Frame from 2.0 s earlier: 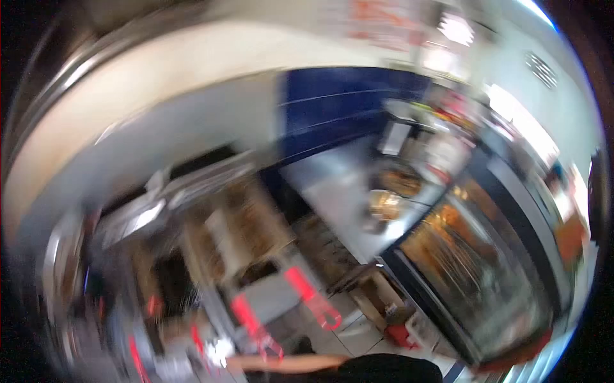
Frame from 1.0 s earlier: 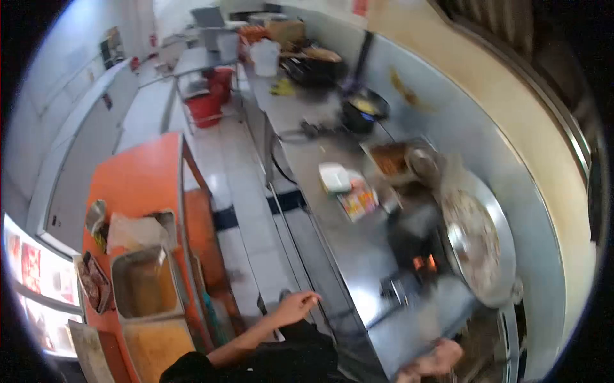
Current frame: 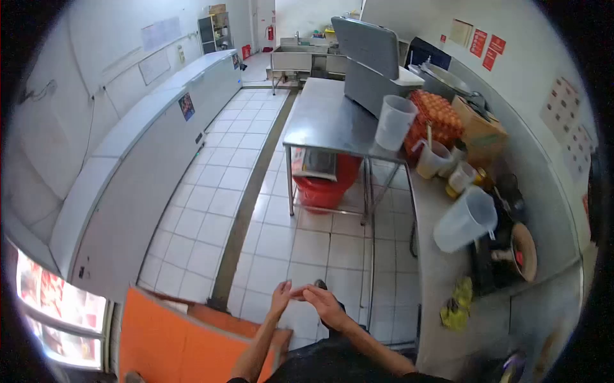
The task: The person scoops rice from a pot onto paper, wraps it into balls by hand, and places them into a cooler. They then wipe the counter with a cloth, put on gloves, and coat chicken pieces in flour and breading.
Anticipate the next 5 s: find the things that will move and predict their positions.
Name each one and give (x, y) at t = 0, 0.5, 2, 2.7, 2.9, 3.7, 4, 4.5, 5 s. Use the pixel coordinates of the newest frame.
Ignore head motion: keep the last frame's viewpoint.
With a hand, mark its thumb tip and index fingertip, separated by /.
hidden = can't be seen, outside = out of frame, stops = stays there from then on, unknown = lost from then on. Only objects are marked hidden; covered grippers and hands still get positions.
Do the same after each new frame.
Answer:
blue plastic rice scoop: hidden hidden (397, 76) (401, 89) (402, 86) (410, 66) (442, 60) (436, 79) (436, 79)
left hand: (288, 280)/(290, 279) (181, 211)/(180, 218) (378, 58)/(380, 59) (395, 88)/(397, 92) (400, 87)/(395, 86) (408, 61)/(406, 63) (431, 47)/(433, 49) (411, 84)/(412, 82) (409, 80)/(410, 80)
right hand: (303, 290)/(293, 287) (264, 143)/(266, 145) (363, 72)/(362, 74) (412, 81)/(413, 84) (413, 86)/(415, 88) (396, 83)/(391, 85) (393, 89)/(391, 92) (396, 89)/(393, 90) (396, 75)/(398, 75)

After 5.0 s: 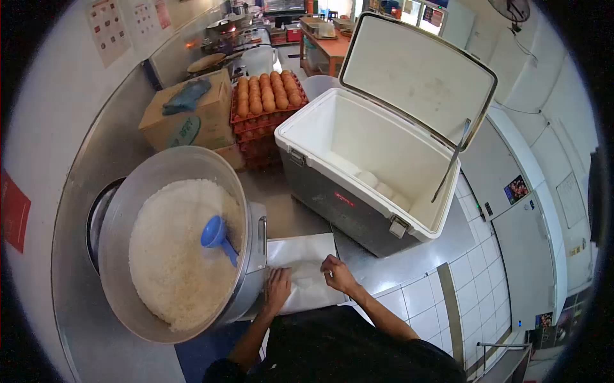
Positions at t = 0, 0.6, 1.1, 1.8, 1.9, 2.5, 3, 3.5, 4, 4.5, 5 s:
blue plastic rice scoop: (217, 236) (217, 236) (217, 236) (217, 236) (217, 236) (217, 236) (217, 236) (217, 236) (217, 236) (221, 233) (187, 228)
white paper wrapper with rice ball: (305, 280) (298, 274) (304, 289) (302, 278) (301, 277) (299, 276) (299, 278) (326, 262) (411, 168) (330, 165) hidden
left hand: (288, 274)/(288, 269) (284, 275)/(283, 266) (300, 298)/(299, 299) (285, 274)/(284, 269) (284, 273)/(282, 269) (285, 273)/(281, 268) (295, 285)/(290, 275) (321, 263)/(319, 254) (404, 224)/(379, 193) (235, 238)/(228, 243) (182, 233)/(180, 218)
right hand: (328, 269)/(324, 268) (298, 282)/(292, 272) (302, 289)/(293, 279) (314, 276)/(314, 274) (312, 272)/(313, 271) (315, 277)/(321, 270) (308, 288)/(314, 275) (329, 266)/(341, 248) (400, 170)/(401, 152) (321, 177)/(325, 163) (335, 190)/(336, 183)

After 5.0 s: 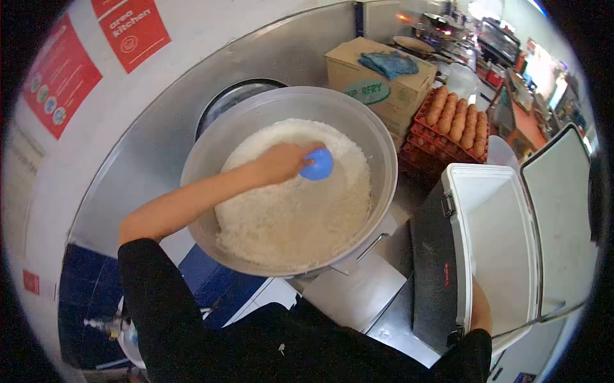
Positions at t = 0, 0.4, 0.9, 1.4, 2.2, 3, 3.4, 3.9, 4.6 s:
blue plastic rice scoop: (315, 164) (317, 132) (343, 212) (318, 244) (304, 246) (344, 288) (348, 280) (339, 262) (325, 205)
left hand: (309, 165)/(317, 151) (314, 112)/(314, 113) (347, 190)/(345, 202) (330, 213)/(327, 229) (320, 220)/(319, 238) (357, 299)/(354, 281) (362, 291)/(361, 276) (356, 307)/(354, 286) (339, 283)/(339, 278)
right hand: (446, 248)/(452, 243) (452, 232)/(458, 225) (493, 199)/(486, 208) (370, 315)/(371, 319) (369, 317)/(381, 317) (342, 322)/(345, 315) (342, 321)/(345, 311) (348, 320)/(348, 315) (367, 302)/(368, 300)

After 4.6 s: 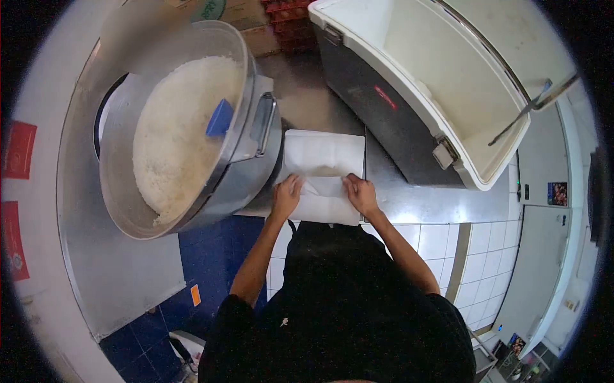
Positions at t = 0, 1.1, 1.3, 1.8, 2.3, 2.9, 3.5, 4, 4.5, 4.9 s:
blue plastic rice scoop: (220, 120) (220, 120) (220, 120) (220, 120) (220, 120) (220, 120) (220, 120) (206, 113) (192, 106) (207, 89)
white paper wrapper with rice ball: (322, 184) (326, 179) (329, 169) (324, 182) (324, 184) (313, 187) (375, 147) (405, 33) (394, 63) hidden
left hand: (305, 184)/(301, 180) (316, 176)/(311, 165) (336, 183)/(320, 157) (305, 180)/(309, 169) (306, 187)/(305, 176) (308, 198)/(308, 182) (357, 155)/(354, 123) (226, 114)/(224, 115) (183, 99)/(186, 85) (192, 73)/(193, 77)
right hand: (346, 182)/(347, 180) (338, 177)/(349, 171) (340, 170)/(349, 160) (346, 194)/(340, 187) (341, 191)/(343, 176) (328, 193)/(335, 182) (353, 149)/(380, 116) (398, 15)/(410, 21) (389, 70)/(390, 61) (393, 42)/(388, 39)

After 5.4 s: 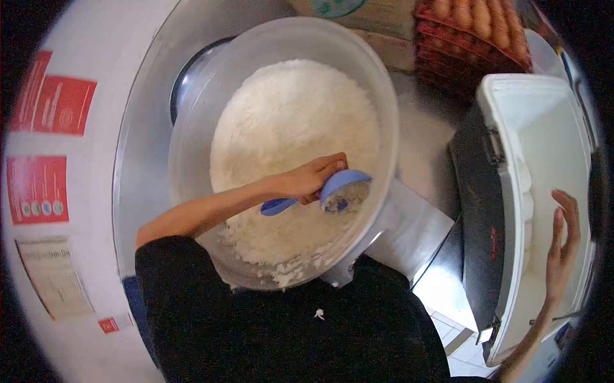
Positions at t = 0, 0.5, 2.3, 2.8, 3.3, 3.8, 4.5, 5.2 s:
blue plastic rice scoop: (336, 191) (330, 196) (387, 233) (393, 222) (362, 229) (322, 177) stops
white paper wrapper with rice ball: (411, 233) (411, 233) (411, 233) (411, 233) (400, 245) (398, 251) (396, 241) (398, 243)
left hand: (341, 155)/(338, 173) (342, 178)/(336, 191) (396, 260)/(388, 245) (403, 246)/(401, 227) (378, 319)/(365, 301) (375, 281)/(380, 268) (386, 230)/(387, 220) (394, 238)/(394, 232)

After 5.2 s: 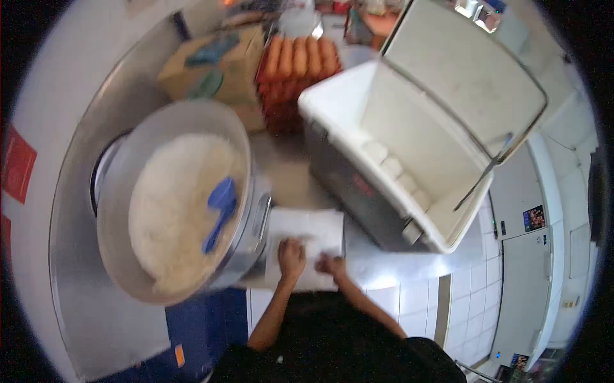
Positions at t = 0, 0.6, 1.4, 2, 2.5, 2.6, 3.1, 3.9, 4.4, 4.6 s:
blue plastic rice scoop: (222, 204) (222, 204) (222, 204) (222, 204) (222, 204) (222, 204) (222, 204) (226, 196) (181, 163) (193, 149)
white paper wrapper with rice ball: (309, 251) (314, 235) (309, 252) (306, 250) (307, 250) (308, 248) (380, 248) (339, 146) hidden hidden
left hand: (301, 245)/(298, 240) (320, 248)/(307, 224) (294, 265)/(294, 256) (291, 253)/(291, 242) (297, 253)/(295, 245) (296, 247)/(296, 241) (361, 249)/(367, 224) (236, 200)/(232, 196) (174, 154)/(176, 148) (183, 132)/(184, 134)
right hand: (321, 252)/(320, 257) (322, 234)/(323, 222) (329, 259)/(324, 252) (318, 250)/(320, 243) (311, 247)/(323, 241) (312, 247)/(319, 237) (363, 245)/(394, 215) (330, 139)/(338, 139) (337, 138)/(332, 133) (317, 128)/(318, 111)

